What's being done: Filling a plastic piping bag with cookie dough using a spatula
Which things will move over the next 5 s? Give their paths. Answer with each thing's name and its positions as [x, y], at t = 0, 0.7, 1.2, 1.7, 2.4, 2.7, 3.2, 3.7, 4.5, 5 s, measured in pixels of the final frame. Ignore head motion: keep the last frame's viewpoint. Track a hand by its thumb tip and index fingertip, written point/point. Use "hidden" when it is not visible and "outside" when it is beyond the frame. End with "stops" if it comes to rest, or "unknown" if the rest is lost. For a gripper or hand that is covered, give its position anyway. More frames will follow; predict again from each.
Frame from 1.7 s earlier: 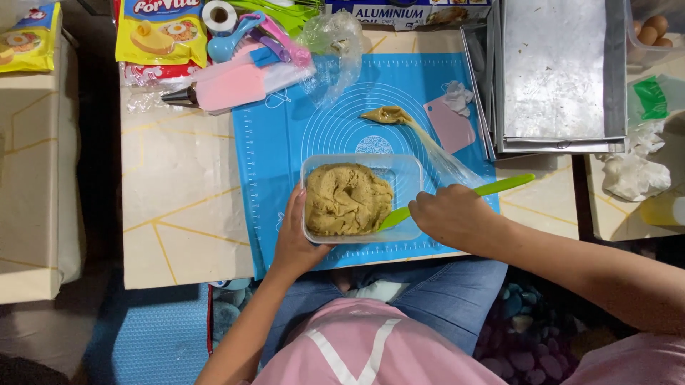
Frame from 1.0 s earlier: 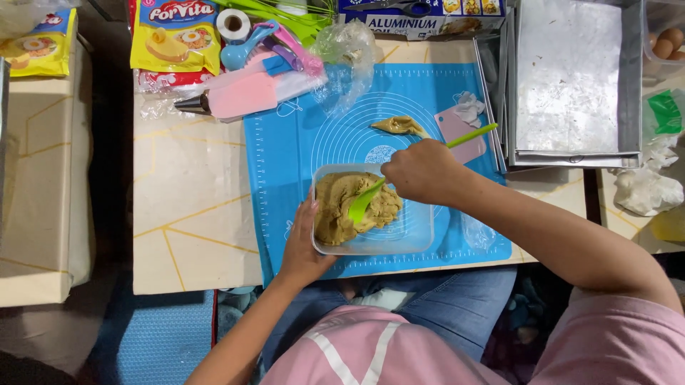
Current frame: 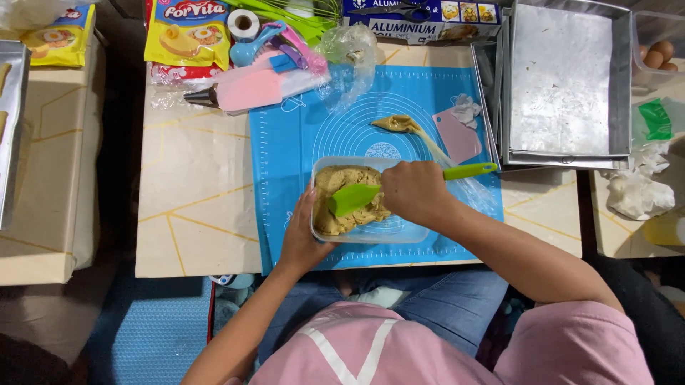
green silicone spatula: [415, 181] [503, 186] [465, 213] [422, 177] [466, 205] [469, 202] [425, 185] [478, 208] [454, 204] [455, 211]
right hand: [397, 179]/[402, 190] [463, 184]/[459, 192] [439, 216]/[436, 221] [403, 189]/[389, 182] [446, 211]/[443, 214] [442, 201]/[420, 199] [398, 189]/[379, 188] [454, 197]/[434, 192] [431, 202]/[432, 197] [421, 203]/[418, 193]

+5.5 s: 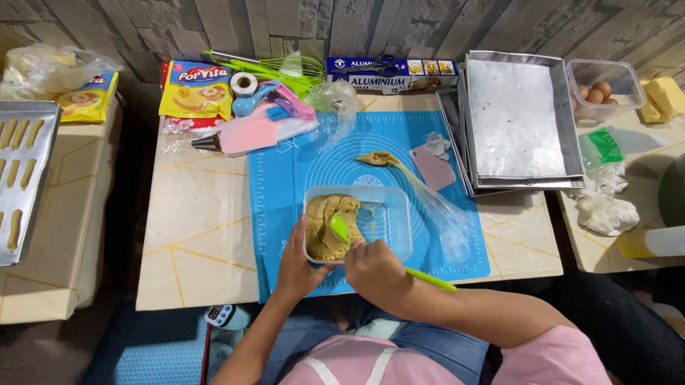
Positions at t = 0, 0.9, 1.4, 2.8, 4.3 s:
green silicone spatula: [390, 260] [406, 230] [375, 264] [378, 271] [363, 234]
right hand: [360, 251]/[356, 249] [390, 225]/[379, 218] [356, 253]/[358, 250] [359, 263]/[357, 262] [344, 231]/[348, 247]

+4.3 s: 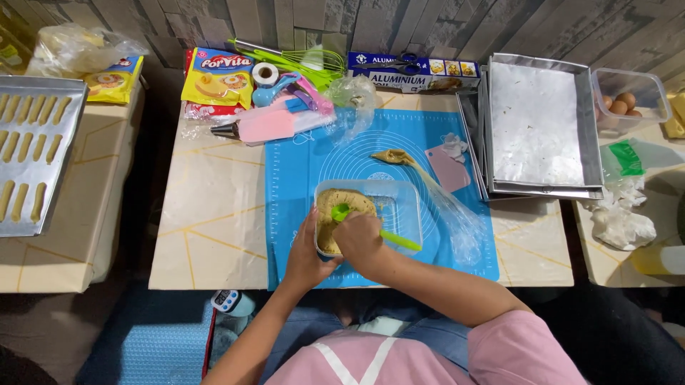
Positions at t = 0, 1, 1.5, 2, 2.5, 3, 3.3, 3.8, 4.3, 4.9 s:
green silicone spatula: [376, 230] [411, 227] [435, 210] [457, 232] [438, 225] [406, 212] [395, 176] [395, 190] [398, 216] [387, 180]
right hand: [357, 226]/[360, 241] [386, 226]/[390, 240] [418, 209]/[415, 219] [437, 227]/[423, 226] [414, 238]/[404, 240] [391, 219]/[379, 224] [376, 194]/[373, 199] [377, 198]/[362, 198] [386, 226]/[371, 226] [362, 189]/[366, 189]

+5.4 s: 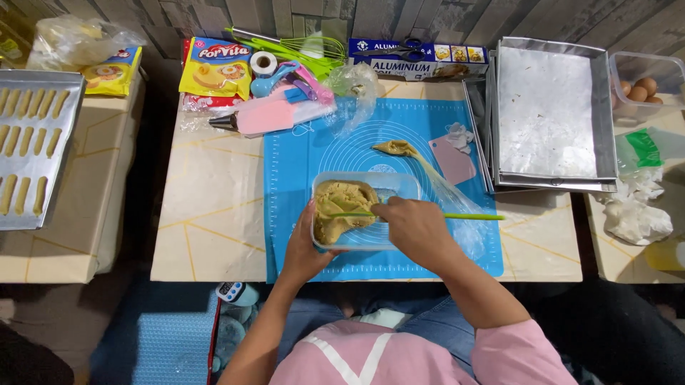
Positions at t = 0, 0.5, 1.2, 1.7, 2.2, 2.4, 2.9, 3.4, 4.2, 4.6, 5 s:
green silicone spatula: [411, 216] [393, 218] [428, 201] [440, 214] [386, 234] [411, 218] [386, 222] [397, 234] [414, 201] [401, 242] [401, 217]
right hand: [391, 213]/[381, 215] [369, 217]/[369, 226] [398, 197]/[404, 209] [407, 209]/[383, 193] [367, 221]/[360, 213] [385, 210]/[369, 207] [359, 217]/[339, 207] [368, 225]/[354, 213] [387, 192]/[369, 191] [373, 231]/[365, 226] [367, 213]/[360, 212]

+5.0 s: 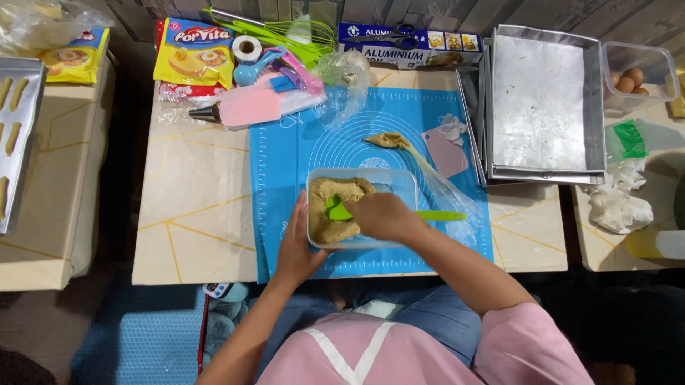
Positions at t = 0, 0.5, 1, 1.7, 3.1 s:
green silicone spatula: [395, 214] [452, 241] [401, 223] [431, 231] [435, 231]
left hand: [339, 240]/[305, 201] [339, 241]/[311, 202] [338, 241]/[312, 203] [338, 242]/[311, 204] [354, 238]/[306, 193]
right hand: [360, 211]/[353, 209] [417, 230]/[398, 217] [366, 226]/[367, 228] [401, 217]/[399, 227] [424, 181]/[401, 183]

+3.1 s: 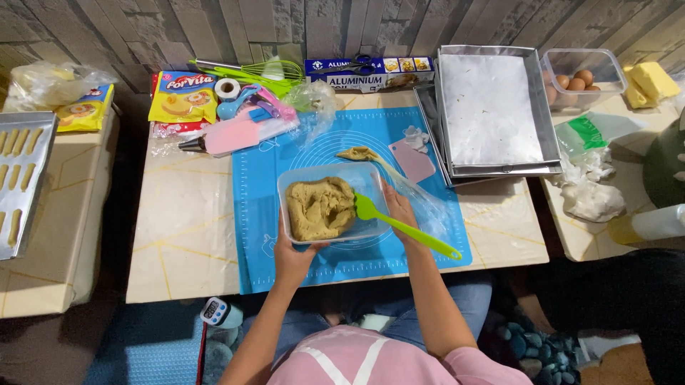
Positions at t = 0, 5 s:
clear plastic container of cookie dough: [333, 202] [314, 165]

